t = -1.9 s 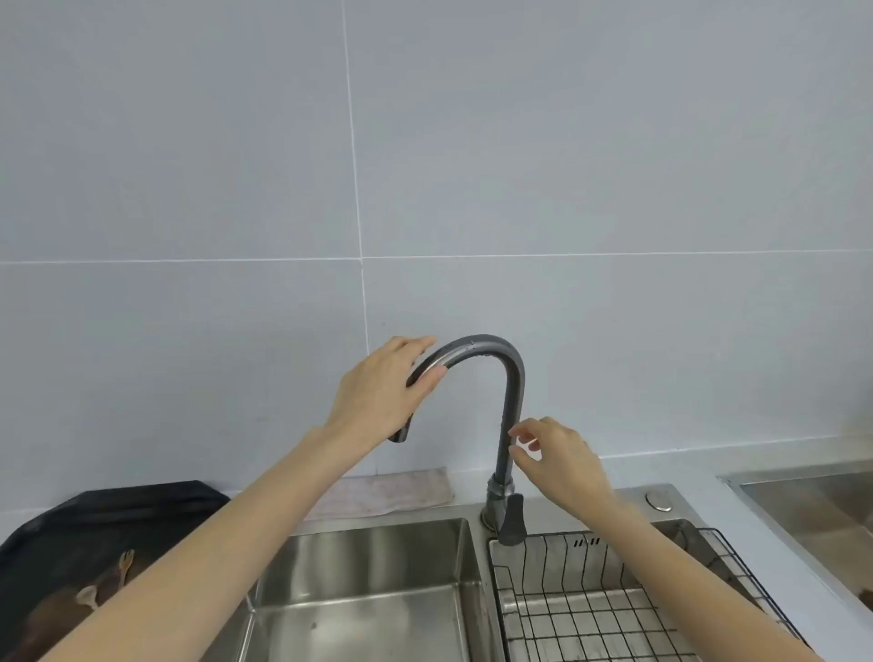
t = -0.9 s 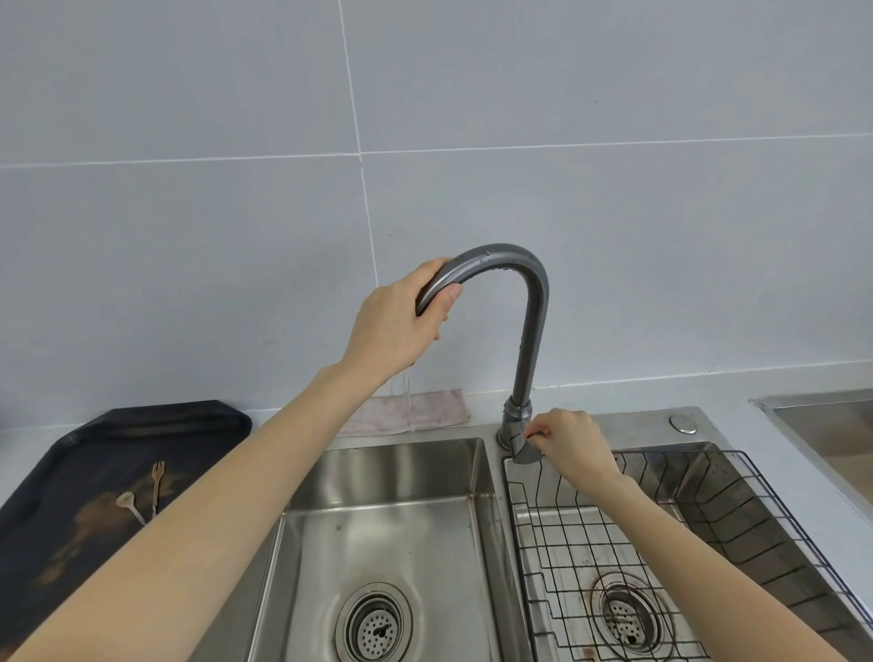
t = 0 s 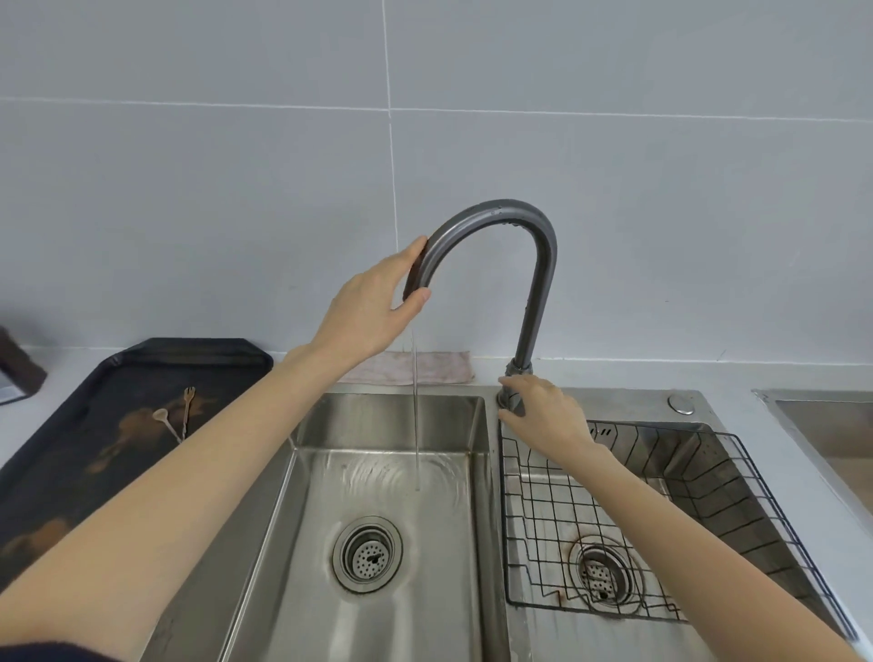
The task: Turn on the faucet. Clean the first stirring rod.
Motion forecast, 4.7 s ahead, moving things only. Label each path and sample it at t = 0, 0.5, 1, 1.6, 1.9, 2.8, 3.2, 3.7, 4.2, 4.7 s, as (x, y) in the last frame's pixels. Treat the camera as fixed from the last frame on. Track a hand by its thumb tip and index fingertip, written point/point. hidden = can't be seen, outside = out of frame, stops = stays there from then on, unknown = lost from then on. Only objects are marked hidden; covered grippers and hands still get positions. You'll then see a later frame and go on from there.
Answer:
twisted metal stirring rod with spoon and fork ends: (176, 434) (176, 434) (176, 434) (197, 461) (201, 460) (338, 460) (417, 450) (421, 452) (427, 446) (421, 420)
left hand: (424, 289)/(419, 232) (344, 409)/(332, 341) (195, 460)/(195, 401) (190, 461)/(194, 469) (200, 461)/(207, 474) (329, 404)/(344, 410) (406, 363)/(417, 364) (425, 363)/(425, 362) (420, 365)/(431, 368) (405, 398)/(412, 396)
right hand: (501, 405)/(500, 370) (420, 468)/(434, 400) (258, 484)/(278, 446) (209, 487)/(230, 486) (222, 488)/(232, 489) (338, 545)/(334, 548) (416, 521)/(419, 525) (419, 526)/(415, 532) (430, 512)/(435, 520) (456, 449)/(452, 452)

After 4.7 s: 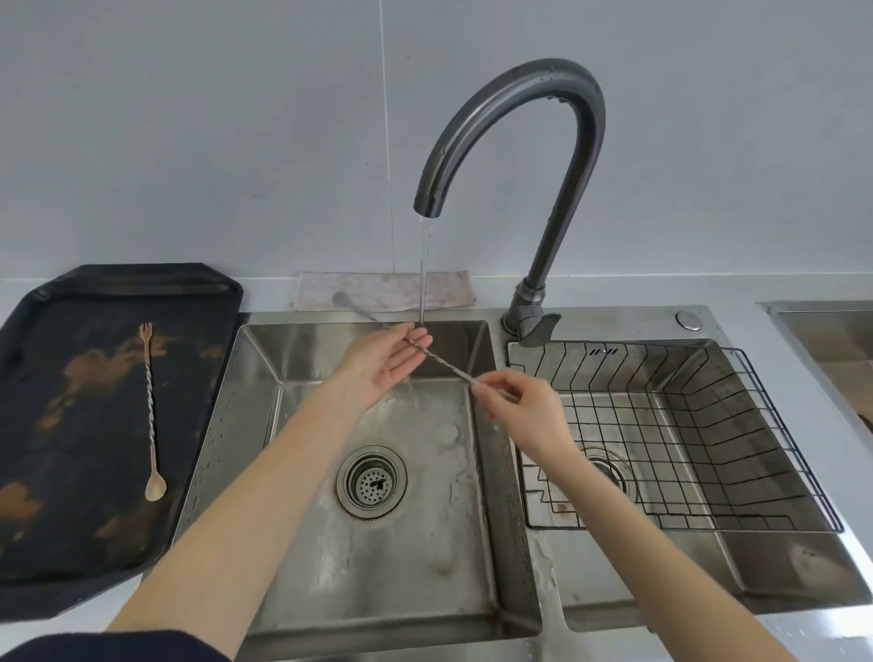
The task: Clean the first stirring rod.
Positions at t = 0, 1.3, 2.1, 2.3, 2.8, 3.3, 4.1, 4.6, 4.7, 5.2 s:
twisted metal stirring rod with spoon and fork ends: (428, 352) (425, 331) (422, 323) (421, 319) (426, 335) (425, 320) (366, 356) (365, 430) (366, 436) (369, 448)
left hand: (411, 329)/(420, 328) (425, 296)/(436, 288) (423, 297)/(437, 319) (425, 286)/(435, 300) (428, 259)/(447, 271) (435, 257)/(456, 263) (311, 310)/(330, 315) (309, 411)/(308, 414) (312, 424)/(312, 423) (306, 445)/(319, 441)
right hand: (475, 384)/(470, 387) (417, 276)/(416, 271) (420, 263)/(414, 247) (438, 315)/(436, 303) (421, 390)/(422, 401) (416, 356)/(420, 372) (414, 387)/(410, 385) (425, 438)/(423, 440) (429, 440)/(427, 443) (430, 446)/(431, 449)

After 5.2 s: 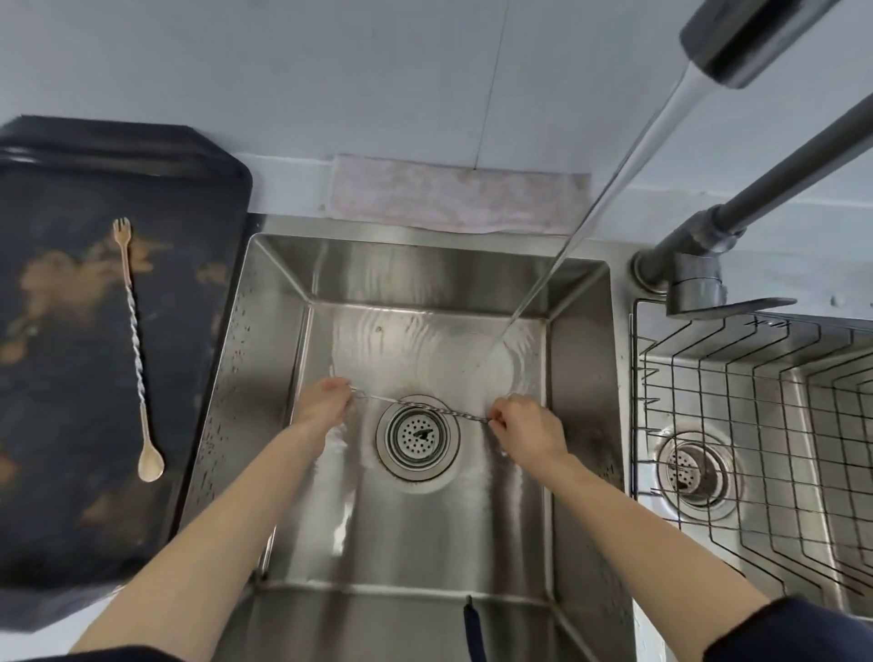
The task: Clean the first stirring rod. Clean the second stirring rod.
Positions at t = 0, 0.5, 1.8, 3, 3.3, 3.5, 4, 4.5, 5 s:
twisted metal stirring rod with spoon and fork ends: (419, 405) (443, 411) stops
twisted metal stirring rod with spoon and fork ends: (136, 345) (136, 345) (144, 349) (288, 372) (440, 396) (514, 399) (526, 391) (529, 399) (523, 395)
left hand: (342, 390)/(358, 388) (359, 407)/(350, 377) (142, 365)/(125, 370) (251, 321)/(286, 314) (456, 286)/(473, 280) (534, 260)/(558, 250) (586, 255)/(600, 260) (576, 288)/(586, 275) (565, 296)/(572, 295)
right hand: (495, 412)/(494, 412) (457, 437)/(470, 393) (129, 414)/(166, 408) (301, 487)/(283, 502) (441, 498)/(435, 516) (500, 493)/(502, 503) (515, 495)/(507, 487) (512, 497)/(526, 510) (514, 499)/(527, 509)

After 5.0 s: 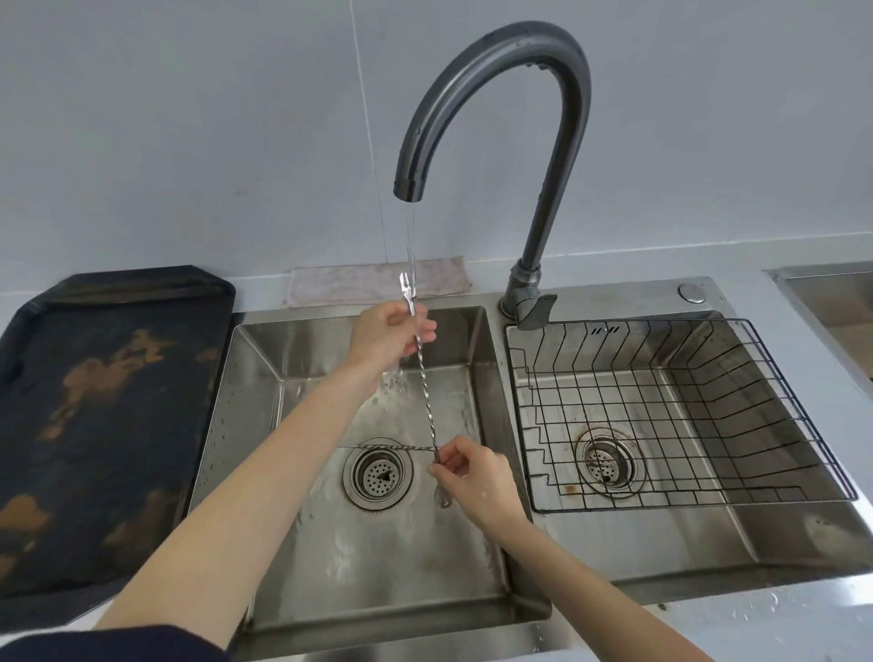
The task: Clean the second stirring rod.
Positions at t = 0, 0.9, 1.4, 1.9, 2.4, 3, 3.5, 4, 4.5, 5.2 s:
twisted metal stirring rod with spoon and fork ends: (424, 386) (380, 352) (366, 355) (404, 349) (420, 345) (416, 315) (407, 299) (370, 360) (374, 442) (381, 461)
left hand: (423, 310)/(429, 310) (311, 376)/(318, 374) (336, 402)/(332, 419) (379, 320)/(385, 322) (413, 277)/(415, 275) (411, 251)/(420, 256) (370, 222)/(384, 217) (278, 316)/(279, 311) (297, 411)/(305, 403) (316, 429)/(317, 430)
right hand: (430, 460)/(437, 462) (433, 323)/(426, 317) (403, 277)/(391, 278) (403, 292)/(396, 297) (412, 307)/(406, 310) (418, 344)/(413, 353) (430, 375)/(429, 383) (442, 389)/(444, 383) (441, 457)/(438, 459) (446, 462)/(440, 461)

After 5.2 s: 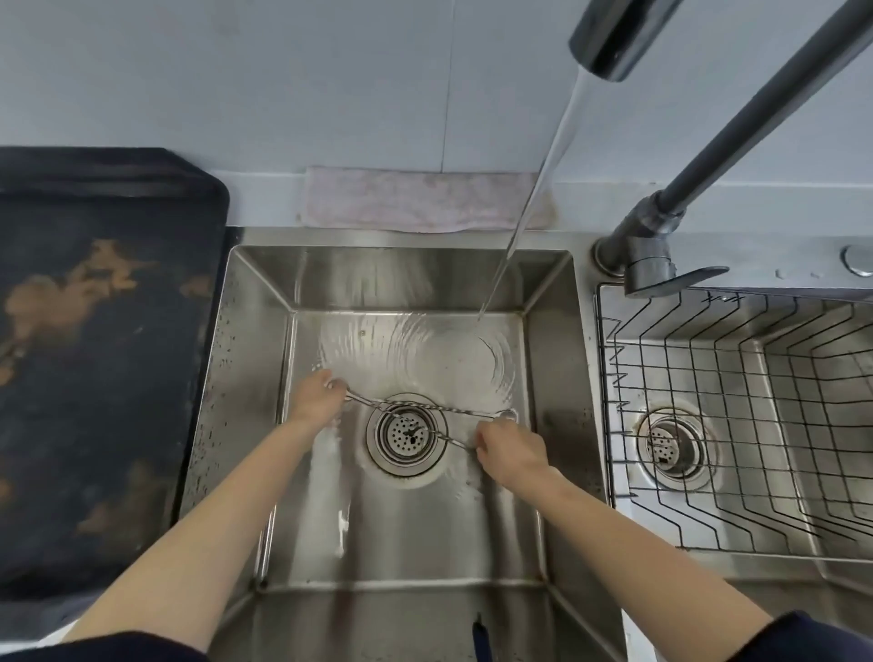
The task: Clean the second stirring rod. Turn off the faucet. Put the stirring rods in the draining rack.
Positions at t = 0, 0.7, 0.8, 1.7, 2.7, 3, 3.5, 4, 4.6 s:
twisted metal stirring rod with spoon and fork ends: (412, 423) (415, 427) (415, 427) (415, 427) (415, 427) (415, 427) (418, 424) (419, 428) (451, 402)
left hand: (337, 384)/(337, 381) outside outside outside (418, 283)/(425, 246) (377, 351)/(385, 346) (400, 418)/(406, 405) (393, 419)/(401, 410) (442, 390)/(443, 380)
right hand: (492, 439)/(482, 432) (602, 339)/(582, 317) (655, 310)/(635, 288) (715, 246)/(695, 243) (511, 365)/(502, 326) (469, 410)/(460, 393) (462, 435)/(460, 430) (468, 430)/(462, 421) (522, 413)/(518, 403)

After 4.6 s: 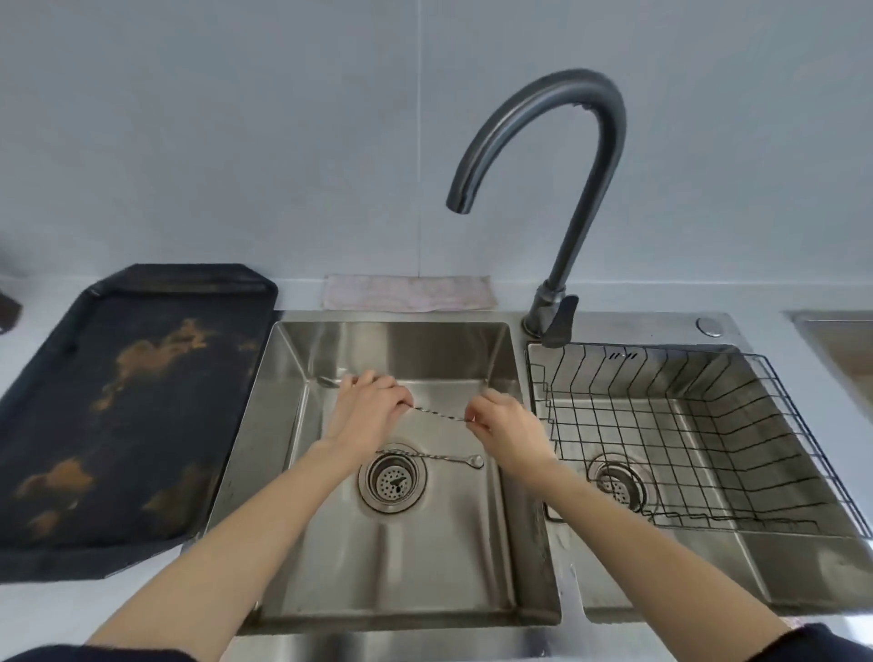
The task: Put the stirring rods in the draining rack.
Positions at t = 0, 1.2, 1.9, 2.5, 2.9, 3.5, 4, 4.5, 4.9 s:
twisted metal stirring rod with spoon and fork ends: (408, 455) (408, 455) (408, 455) (408, 455) (408, 455) (408, 455) (406, 450) (407, 455) (401, 426)
twisted metal stirring rod with spoon and fork ends: (420, 410) (645, 424) (632, 434) stops
left hand: (413, 396)/(415, 395) (609, 410)/(606, 411) (598, 415)/(592, 416) (556, 409)/(556, 396) (440, 440)/(437, 409) (388, 445)/(387, 423) (396, 448)/(395, 432) (383, 444)/(392, 436) (376, 425)/(376, 421)
right hand: (469, 415)/(468, 413) (711, 420)/(707, 420) (687, 438)/(683, 435) (643, 425)/(628, 405) (519, 434)/(506, 409) (459, 444)/(448, 435) (449, 453)/(440, 442) (446, 449)/(439, 445) (433, 421)/(431, 417)

